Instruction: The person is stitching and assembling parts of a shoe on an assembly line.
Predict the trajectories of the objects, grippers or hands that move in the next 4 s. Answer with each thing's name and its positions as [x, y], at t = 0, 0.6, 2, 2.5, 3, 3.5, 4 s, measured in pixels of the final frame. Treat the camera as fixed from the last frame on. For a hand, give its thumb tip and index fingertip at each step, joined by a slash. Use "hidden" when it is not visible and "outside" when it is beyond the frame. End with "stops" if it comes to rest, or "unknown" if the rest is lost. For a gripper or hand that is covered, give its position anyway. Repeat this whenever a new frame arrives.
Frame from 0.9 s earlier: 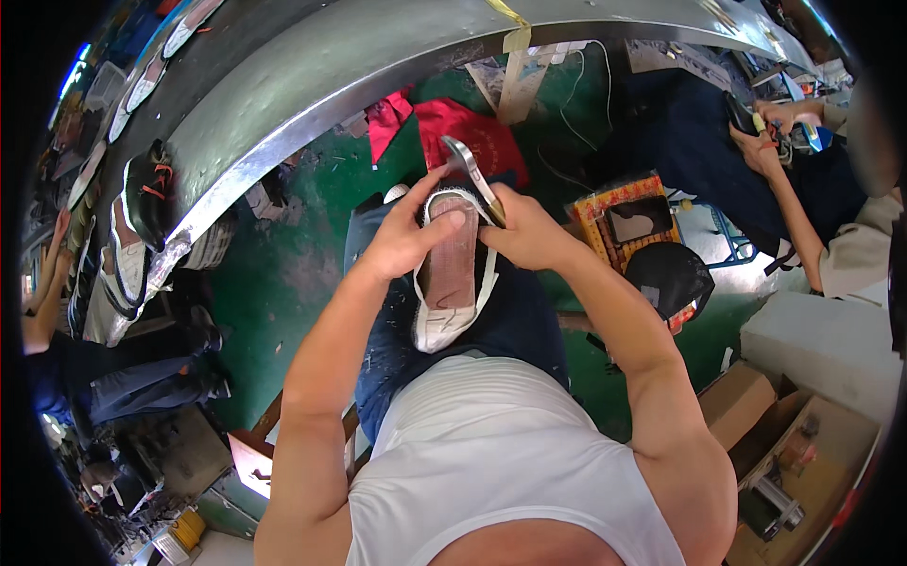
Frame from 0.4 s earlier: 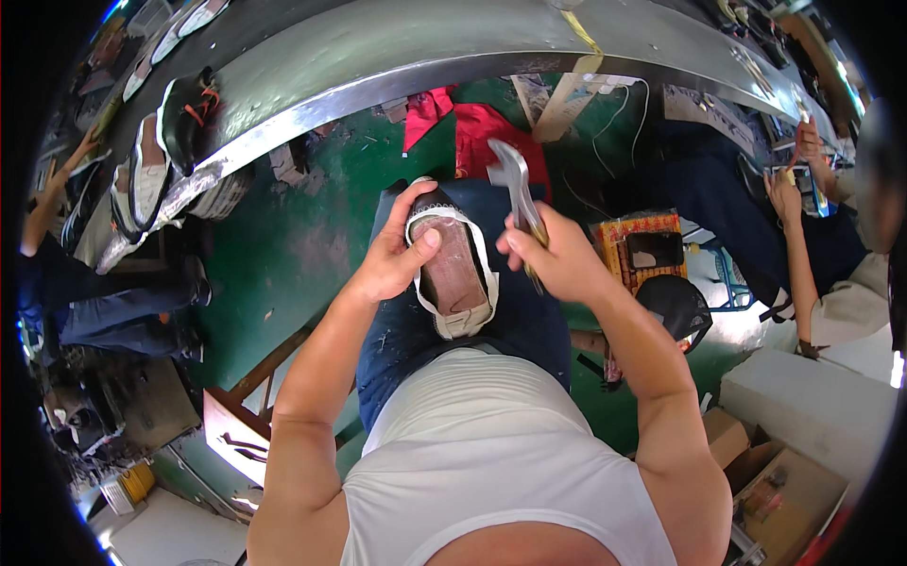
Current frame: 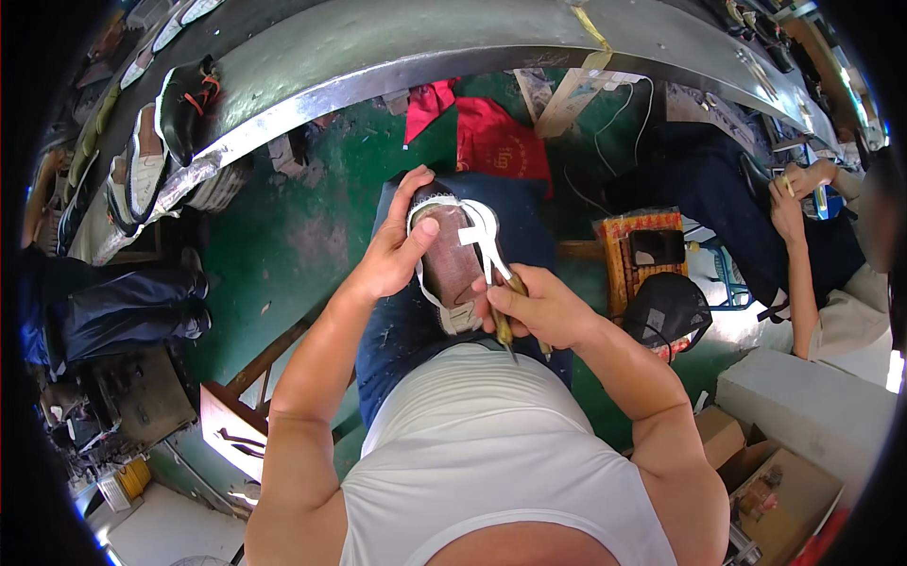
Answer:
black shoe on a last with white lining: [448, 260] [458, 253] [452, 243] [476, 253] [487, 250] [489, 239] [487, 238]
metal lasting pliers with yellowish handles: [492, 262] [495, 238] [501, 222] [504, 280] [507, 285] [506, 255] [519, 211]
left hand: [431, 220]/[429, 176] [443, 213]/[436, 173] [427, 239]/[408, 204] [449, 281]/[455, 218] [442, 260]/[444, 246] [465, 265]/[457, 229] [478, 279]/[479, 232]
right hand: [490, 292]/[476, 291] [503, 267]/[489, 267] [496, 257]/[507, 255] [527, 301]/[533, 288] [540, 301]/[530, 282] [537, 271]/[527, 240] [525, 248]/[538, 242]

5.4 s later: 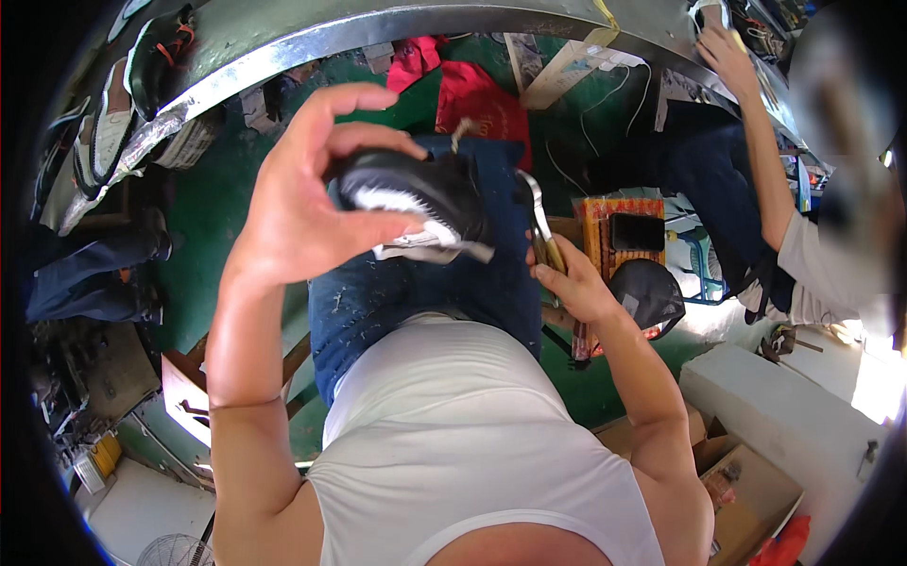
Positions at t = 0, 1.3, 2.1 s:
black shoe on a last with white lining: [411, 202] [444, 223] [446, 221]
metal lasting pliers with yellowish handles: [541, 229] [475, 225] [468, 196]
left hand: [417, 225]/[391, 91] [433, 211]/[417, 178] [441, 218]/[398, 173]
right hand: [537, 268]/[529, 239] [486, 249]/[494, 243] [475, 223]/[485, 224]

